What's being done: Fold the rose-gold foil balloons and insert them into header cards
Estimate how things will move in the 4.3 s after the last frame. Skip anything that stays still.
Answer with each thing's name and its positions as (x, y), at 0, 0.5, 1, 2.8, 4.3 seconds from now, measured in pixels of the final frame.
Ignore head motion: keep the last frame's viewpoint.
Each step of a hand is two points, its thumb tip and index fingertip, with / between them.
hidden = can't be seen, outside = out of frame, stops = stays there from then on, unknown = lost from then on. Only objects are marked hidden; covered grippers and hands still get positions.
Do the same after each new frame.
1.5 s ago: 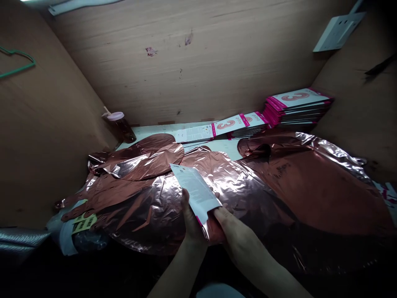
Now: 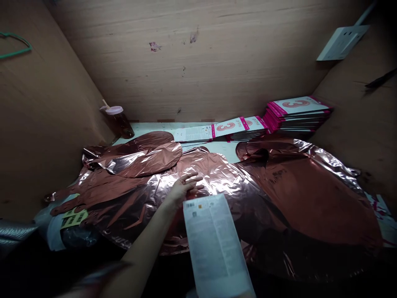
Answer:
white and pink header card sleeve: (215, 247) (214, 210) (210, 214) (214, 212) (210, 200)
left hand: (200, 182)/(198, 174) (206, 181)/(205, 178) (210, 199)/(212, 184) (214, 226)/(216, 212) (208, 238)/(213, 222)

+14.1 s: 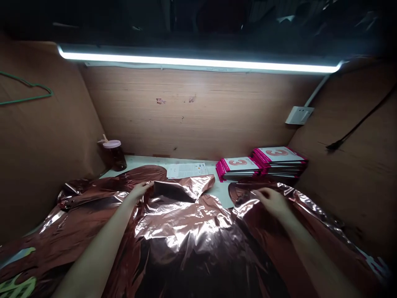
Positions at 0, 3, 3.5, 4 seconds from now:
large rose-gold foil balloon: (192, 228) (182, 254) (189, 273) (184, 251)
right hand: (253, 193)/(255, 194) (176, 221)/(177, 205) outside/(215, 291) (213, 255)/(218, 269)

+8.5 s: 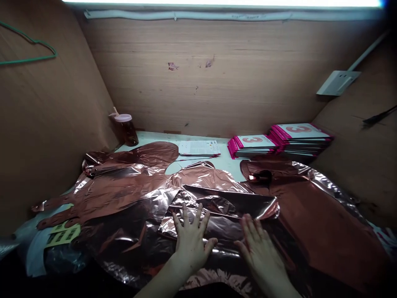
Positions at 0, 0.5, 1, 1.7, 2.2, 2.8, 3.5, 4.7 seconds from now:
large rose-gold foil balloon: (217, 222) (216, 224) (205, 238) (218, 237) (213, 236) (217, 222) (210, 226) (206, 243)
left hand: (214, 238)/(210, 212) (211, 236)/(208, 215) (181, 240)/(184, 220) (216, 219)/(219, 208) (202, 258)/(216, 230) (203, 252)/(203, 254) (198, 252)/(196, 229) (197, 291)/(209, 241)
right hand: (237, 242)/(242, 221) (217, 199)/(216, 199) (221, 252)/(212, 248) (227, 254)/(221, 232) (221, 249)/(210, 228) (227, 257)/(220, 254) (228, 256)/(223, 252) (219, 291)/(207, 243)

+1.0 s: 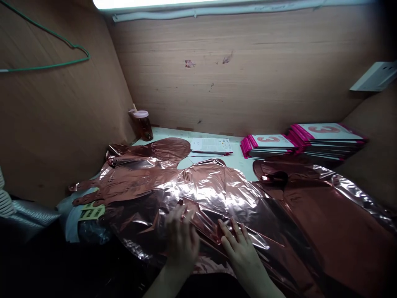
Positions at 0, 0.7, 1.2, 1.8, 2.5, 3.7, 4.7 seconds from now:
large rose-gold foil balloon: (214, 230) (226, 230) (222, 229) (226, 216) (219, 219) (215, 234) (203, 208)
left hand: (191, 228)/(195, 210) (226, 213)/(229, 204) (210, 247)/(225, 223) (212, 241)/(211, 244) (207, 241)/(205, 220) (204, 275)/(217, 233) (193, 213)/(192, 217)
right hand: (229, 245)/(220, 241) (235, 248)/(230, 225) (228, 242)/(219, 221) (235, 249)/(228, 246) (236, 248)/(231, 243) (225, 279)/(215, 234) (214, 199)/(214, 204)

